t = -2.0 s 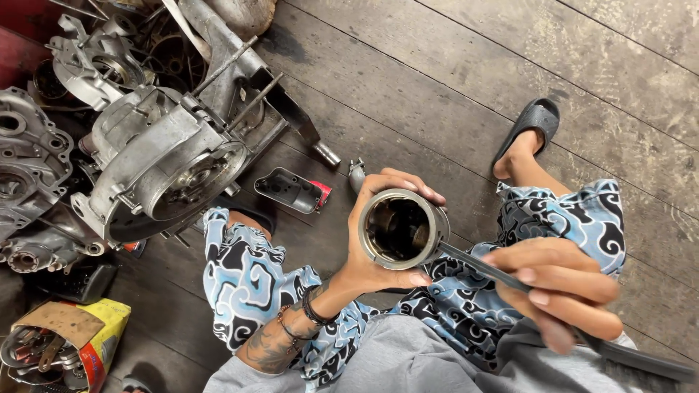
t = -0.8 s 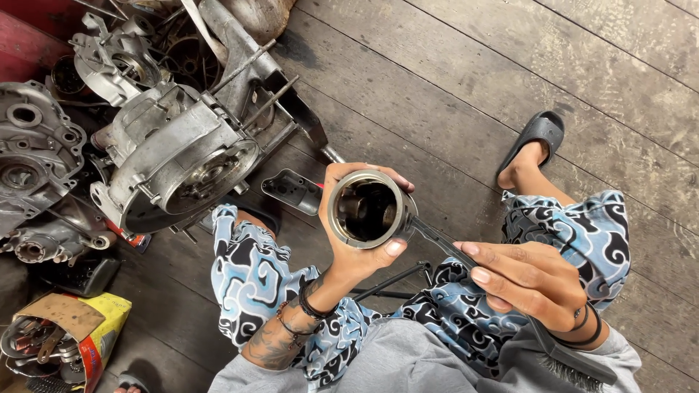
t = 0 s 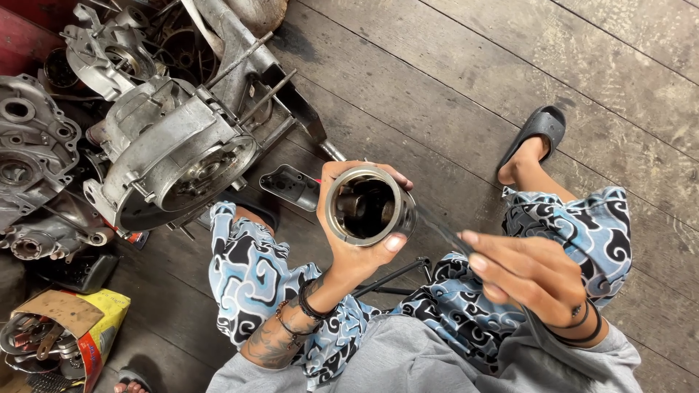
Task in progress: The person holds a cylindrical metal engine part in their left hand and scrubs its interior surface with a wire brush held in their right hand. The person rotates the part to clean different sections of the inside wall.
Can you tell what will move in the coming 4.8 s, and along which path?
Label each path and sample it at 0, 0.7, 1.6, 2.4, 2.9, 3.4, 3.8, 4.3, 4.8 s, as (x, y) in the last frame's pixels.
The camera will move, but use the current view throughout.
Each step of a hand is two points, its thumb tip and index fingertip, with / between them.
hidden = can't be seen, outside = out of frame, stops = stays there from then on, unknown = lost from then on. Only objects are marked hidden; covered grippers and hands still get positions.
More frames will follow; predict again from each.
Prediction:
hollow metal piston: (367, 206) (381, 220) (391, 217) (388, 215) (388, 217) (385, 223) (385, 220) (384, 213) (387, 213)
black-handled wire brush: (513, 295) (518, 278) (512, 289) (502, 288) (513, 286) (498, 294) (498, 293) (501, 287) (516, 283)
left hand: (402, 233)/(369, 176) (413, 263)/(383, 186) (430, 269)/(393, 187) (429, 264)/(390, 187) (426, 267)/(391, 188) (420, 281)/(387, 193) (422, 274)/(390, 191) (420, 261)/(388, 186) (427, 258)/(393, 186)
right hand: (487, 286)/(476, 258) (491, 263)/(457, 244) (459, 252)/(478, 254) (454, 253)/(474, 253) (456, 253)/(474, 258) (448, 278)/(474, 272) (443, 264)/(469, 270) (447, 254)/(467, 260) (452, 251)/(469, 255)

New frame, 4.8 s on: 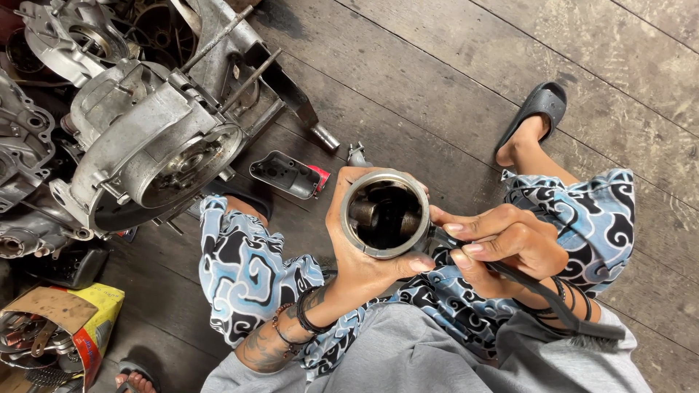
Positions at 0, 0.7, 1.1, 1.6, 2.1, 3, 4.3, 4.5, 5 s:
hollow metal piston: (386, 214) (383, 209) (382, 215) (350, 214) (369, 216) (376, 230) (386, 189) (407, 219) (388, 262)
black-handled wire brush: (524, 282) (505, 289) (595, 260) (504, 199) (475, 208) (482, 205) (619, 210) outside (694, 201)
left hand: (432, 266)/(391, 182) (431, 255)/(388, 179) (404, 269)/(390, 182) (377, 274)/(349, 167) (396, 287)/(372, 174) (405, 301)/(385, 185) (352, 172)/(355, 116) (406, 213)/(392, 86) (382, 385)/(397, 131)
right hand: (455, 247)/(474, 253) (447, 244)/(462, 249) (540, 235)/(520, 246) (497, 203)/(468, 178) (446, 228)/(475, 212) (437, 230)/(471, 215) (475, 258)/(484, 249) (524, 238)/(539, 231) (520, 230)/(521, 222)

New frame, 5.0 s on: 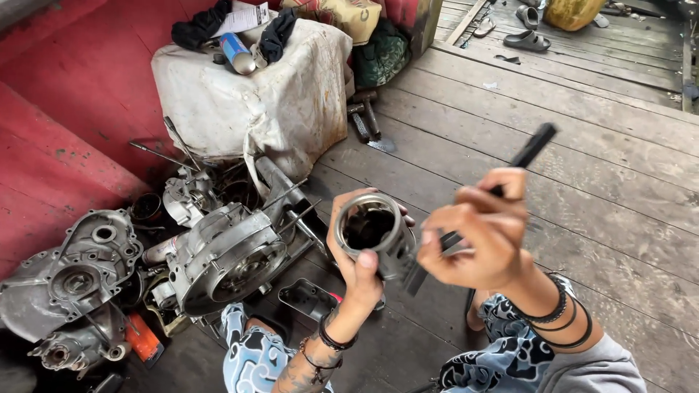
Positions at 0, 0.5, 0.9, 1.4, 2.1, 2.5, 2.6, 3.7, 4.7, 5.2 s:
hollow metal piston: (374, 233) (375, 241) (384, 242) (373, 237) (377, 236) (372, 244) (370, 245) (385, 253) (378, 252) (388, 259)
black-handled wire brush: (481, 210) (493, 206) (509, 200) (502, 193) (486, 212) (497, 205) (484, 218) (496, 211) (499, 213) (518, 209)
left hand: (370, 260)/(377, 195) (376, 268)/(380, 200) (385, 271)/(384, 202) (371, 257)/(377, 202) (380, 264)/(377, 199) (378, 288)/(370, 208) (374, 286)/(370, 207) (394, 296)/(382, 218) (385, 294)/(376, 216) (400, 301)/(387, 221)
right hand: (426, 226)/(433, 232) (447, 215)/(454, 230) (455, 212)/(456, 216) (458, 201)/(454, 209) (433, 225)/(430, 227) (453, 206)/(445, 207) (435, 230)/(429, 236) (450, 230)/(440, 236) (455, 229)/(443, 241) (475, 229)/(456, 232)

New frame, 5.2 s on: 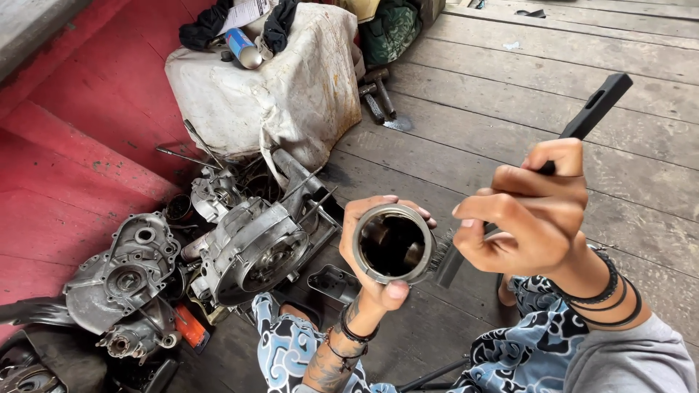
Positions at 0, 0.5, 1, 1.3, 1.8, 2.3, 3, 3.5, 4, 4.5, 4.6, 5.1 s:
hollow metal piston: (394, 245) (390, 244) (393, 249) (398, 252) (399, 251) (386, 250) (385, 259) (387, 273) (384, 275) (380, 268) (369, 247) (377, 248)
black-handled wire brush: (529, 182) (526, 197) (533, 199) (537, 189) (539, 186) (523, 199) (514, 202) (514, 206) (480, 201) (469, 206) (495, 195) (489, 194)
left hand: (406, 287)/(392, 206) (398, 287)/(388, 205) (404, 294)/(391, 209) (410, 298)/(398, 212) (411, 295)/(396, 212) (395, 295)/(385, 210) (398, 304)/(379, 217) (410, 316)/(369, 236) (418, 313)/(370, 244) (409, 301)/(366, 233) (396, 282)/(378, 240) (419, 286)/(366, 218)
right hand: (483, 207)/(464, 212) (477, 223)/(460, 225) (486, 220)/(464, 230) (484, 217)/(468, 225) (484, 213)/(471, 223) (474, 223)/(461, 235) (474, 219)/(459, 231) (465, 221)/(458, 232) (449, 188)/(444, 187) (449, 196)/(432, 187) (469, 185)/(452, 184) (459, 183)/(441, 184)

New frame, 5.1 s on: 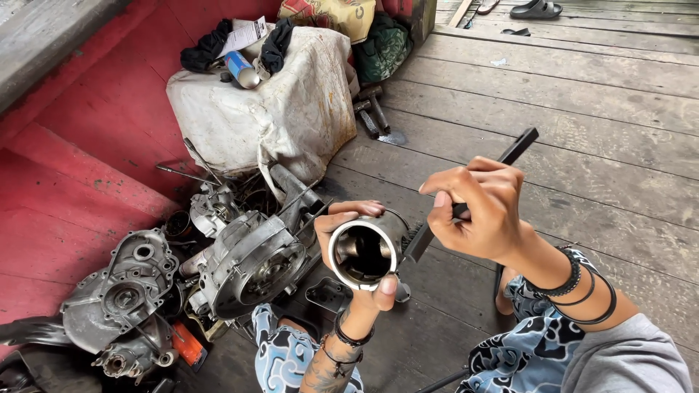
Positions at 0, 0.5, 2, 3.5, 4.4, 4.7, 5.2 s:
hollow metal piston: (367, 251) (363, 245) (375, 255) (383, 262) (387, 260) (383, 260) (388, 264)
black-handled wire brush: (470, 198) (476, 198) (495, 189) (499, 188) (523, 191) (520, 187) (510, 187)
left hand: (406, 285)/(357, 223) (384, 277)/(361, 214) (403, 291)/(373, 223) (399, 296)/(382, 230) (404, 294)/(388, 226) (398, 291)/(383, 226) (402, 297)/(390, 229)
right hand: (442, 188)/(426, 190) (445, 193)/(429, 197) (462, 199)/(447, 208) (464, 200)/(447, 210) (470, 213)/(459, 224) (472, 207)/(456, 218) (471, 201)/(452, 216)

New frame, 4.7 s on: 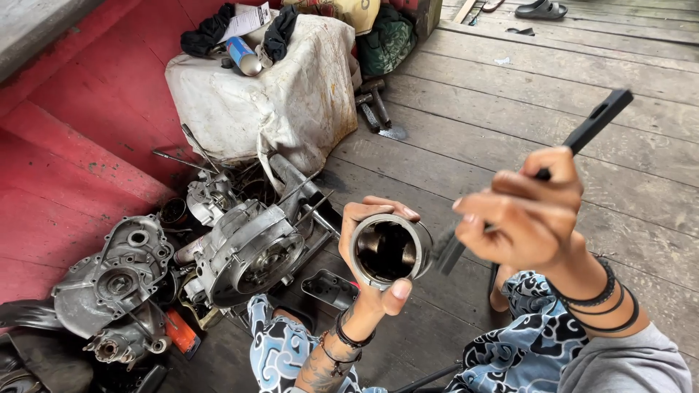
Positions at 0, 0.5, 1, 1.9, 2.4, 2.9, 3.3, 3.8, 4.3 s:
hollow metal piston: (390, 251) (396, 256) (396, 257) (395, 265) (392, 262) (387, 265) (394, 263) (386, 258) (382, 245)
black-handled wire brush: (531, 182) (519, 182) (520, 183) (548, 184) (519, 203) (512, 200) (508, 192) (474, 210) (509, 192)
left hand: (406, 282)/(390, 218) (410, 288)/(397, 220) (412, 290)/(398, 221) (411, 307)/(396, 231) (407, 298)/(394, 227) (402, 302)/(390, 232) (413, 296)/(395, 227) (411, 299)/(389, 226) (360, 263)/(389, 207)
right hand: (480, 200)/(463, 212) (479, 195)/(460, 210) (482, 195)/(464, 206) (493, 194)/(483, 201) (479, 220)/(463, 233) (472, 217)/(458, 228) (470, 194)/(459, 204) (445, 210)/(438, 219) (490, 181)/(496, 194)

